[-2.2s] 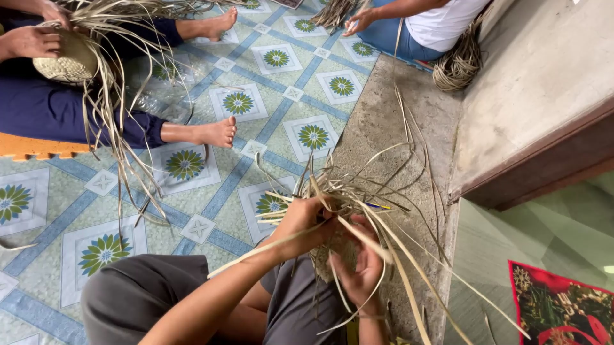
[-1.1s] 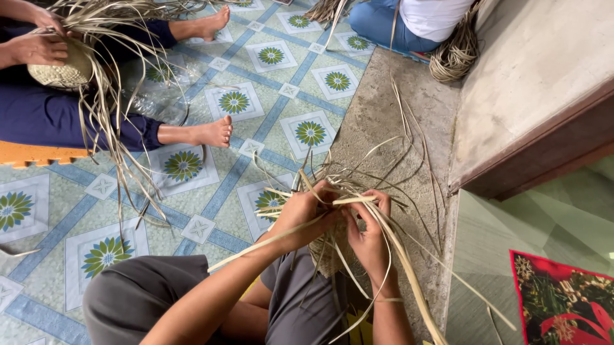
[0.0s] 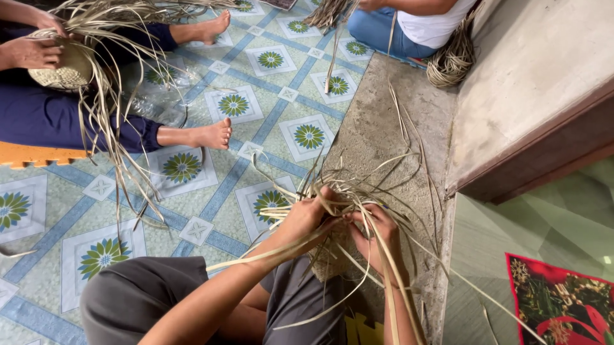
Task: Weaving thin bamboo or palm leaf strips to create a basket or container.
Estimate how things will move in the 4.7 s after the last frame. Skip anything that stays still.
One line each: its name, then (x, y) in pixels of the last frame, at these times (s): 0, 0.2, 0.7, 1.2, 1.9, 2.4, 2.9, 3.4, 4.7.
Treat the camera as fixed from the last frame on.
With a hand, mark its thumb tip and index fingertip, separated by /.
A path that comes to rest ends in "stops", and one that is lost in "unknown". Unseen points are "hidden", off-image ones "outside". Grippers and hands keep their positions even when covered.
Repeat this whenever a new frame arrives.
left hand: (340, 220)/(339, 200) (340, 224)/(339, 213) (340, 216)/(340, 216) (338, 220)/(346, 205) (340, 213)/(343, 206) (331, 219)/(340, 204) (342, 224)/(341, 209) (342, 226)/(337, 210) (335, 230)/(333, 223)
right hand: (350, 223)/(348, 217) (347, 226)/(346, 225) (349, 216)/(347, 211) (344, 227)/(348, 223) (345, 247)/(346, 220) (334, 232)/(336, 224) (349, 223)/(353, 216) (342, 237)/(345, 221) (343, 217)/(344, 215)

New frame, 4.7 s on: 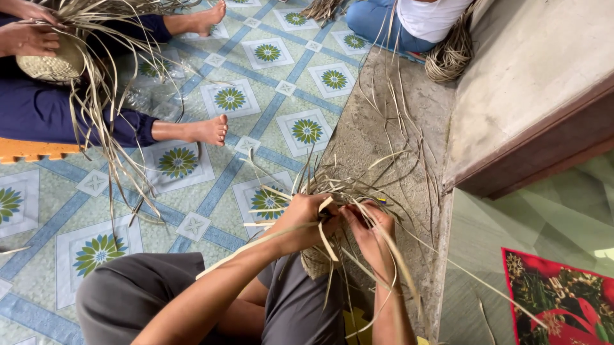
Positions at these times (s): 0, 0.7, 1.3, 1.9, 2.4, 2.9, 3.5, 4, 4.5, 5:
left hand: (336, 224)/(334, 218) (338, 218)/(338, 208) (337, 223)/(340, 208) (256, 132)/(219, 121) (336, 227)/(331, 220) (341, 224)/(344, 214) (338, 226)/(342, 222) (337, 225)/(343, 220) (339, 224)/(339, 219) (337, 220)/(342, 214)
right hand: (343, 211)/(345, 210) (345, 228)/(342, 220) (352, 217)/(347, 216) (342, 217)/(348, 217) (341, 227)/(347, 212) (350, 226)/(352, 218) (346, 227)/(354, 213) (344, 235)/(354, 228) (348, 238)/(360, 227) (349, 231)/(356, 216)

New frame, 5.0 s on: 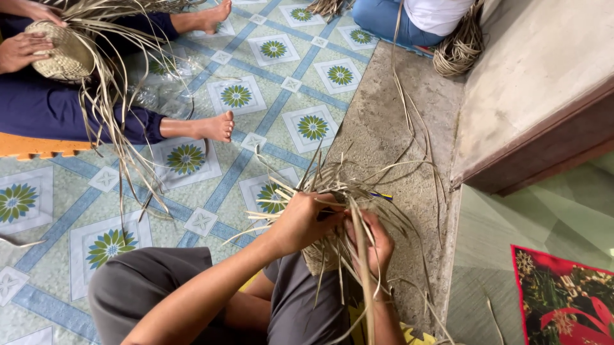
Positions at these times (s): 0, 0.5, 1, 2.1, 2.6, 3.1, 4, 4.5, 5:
left hand: (337, 218)/(342, 212) (334, 218)/(335, 216) (330, 217)/(335, 208) (346, 209)/(346, 202) (341, 213)/(338, 203) (349, 216)/(352, 211) (342, 221)/(352, 216) (346, 225)/(350, 215) (362, 235)/(355, 225)
right hand: (350, 229)/(357, 214) (346, 229)/(351, 228) (337, 233)/(347, 222) (344, 232)/(349, 224) (345, 220)/(351, 214) (350, 231)/(362, 228) (352, 217)/(365, 206) (368, 205)/(368, 204) (354, 202)/(363, 198)

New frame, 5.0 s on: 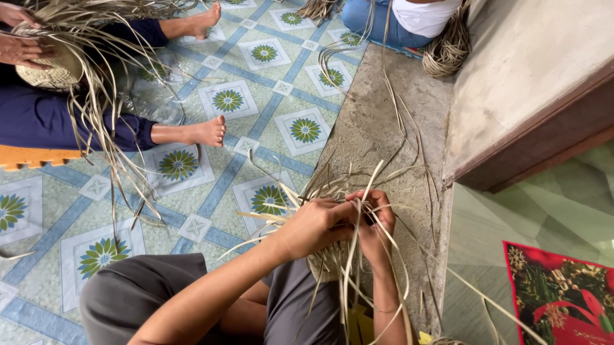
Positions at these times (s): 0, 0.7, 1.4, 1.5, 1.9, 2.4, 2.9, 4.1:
left hand: (356, 233)/(349, 223) (344, 226)/(334, 220) (337, 221)/(339, 211) (337, 223)/(338, 209) (335, 223)/(334, 211) (345, 223)/(341, 217) (328, 217)/(329, 209) (329, 222)/(332, 214)
right hand: (347, 201)/(356, 197) (354, 201)/(354, 196) (345, 228)/(344, 226) (343, 232)/(340, 231) (339, 241)/(339, 230) (344, 223)/(346, 217) (336, 233)/(342, 224) (334, 213)/(332, 209)

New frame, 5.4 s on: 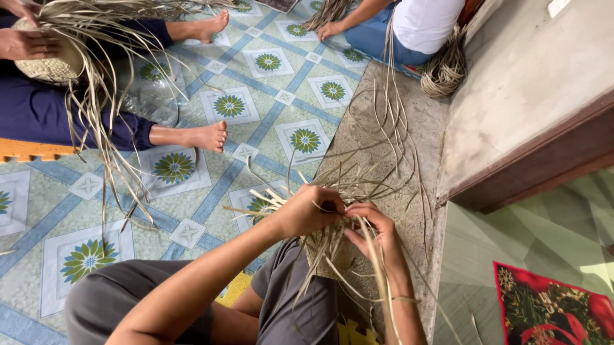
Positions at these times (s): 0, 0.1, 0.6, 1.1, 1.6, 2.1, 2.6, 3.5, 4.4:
partly woven palm leaf basket: (325, 236) (326, 236) (333, 234) (329, 235) (327, 247) (322, 249) (321, 250) stops
left hand: (340, 221)/(344, 213) (342, 223)/(343, 215) (344, 220)/(346, 216) (338, 219)/(344, 219) (330, 228)/(328, 230) (338, 231)/(331, 229) (337, 233)/(328, 237) (334, 235)/(339, 242) (334, 237)/(337, 240)
right hand: (345, 232)/(344, 217) (343, 228)/(343, 220) (352, 209)/(363, 204) (330, 233)/(334, 233) (344, 229)/(341, 213) (343, 223)/(338, 220) (346, 232)/(337, 233) (351, 249)/(347, 253) (339, 246)/(342, 236)

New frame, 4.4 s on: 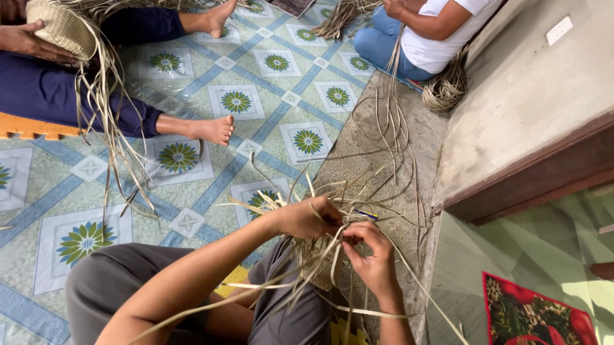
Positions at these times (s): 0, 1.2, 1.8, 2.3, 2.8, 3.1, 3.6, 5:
partly woven palm leaf basket: (318, 248) (332, 253) (329, 256) (320, 249) (323, 244) stops
left hand: (335, 234)/(337, 238) (340, 245)/(349, 236) (347, 242)/(357, 243) (339, 240)/(345, 237) (334, 236)/(337, 229) stops
right hand: (339, 243)/(343, 233) (346, 241)/(399, 192) (499, 195)/(526, 176) (569, 262)/(564, 231) (342, 231)/(341, 226) (342, 232)/(343, 228) (340, 232)/(341, 227) (334, 250)/(333, 242)

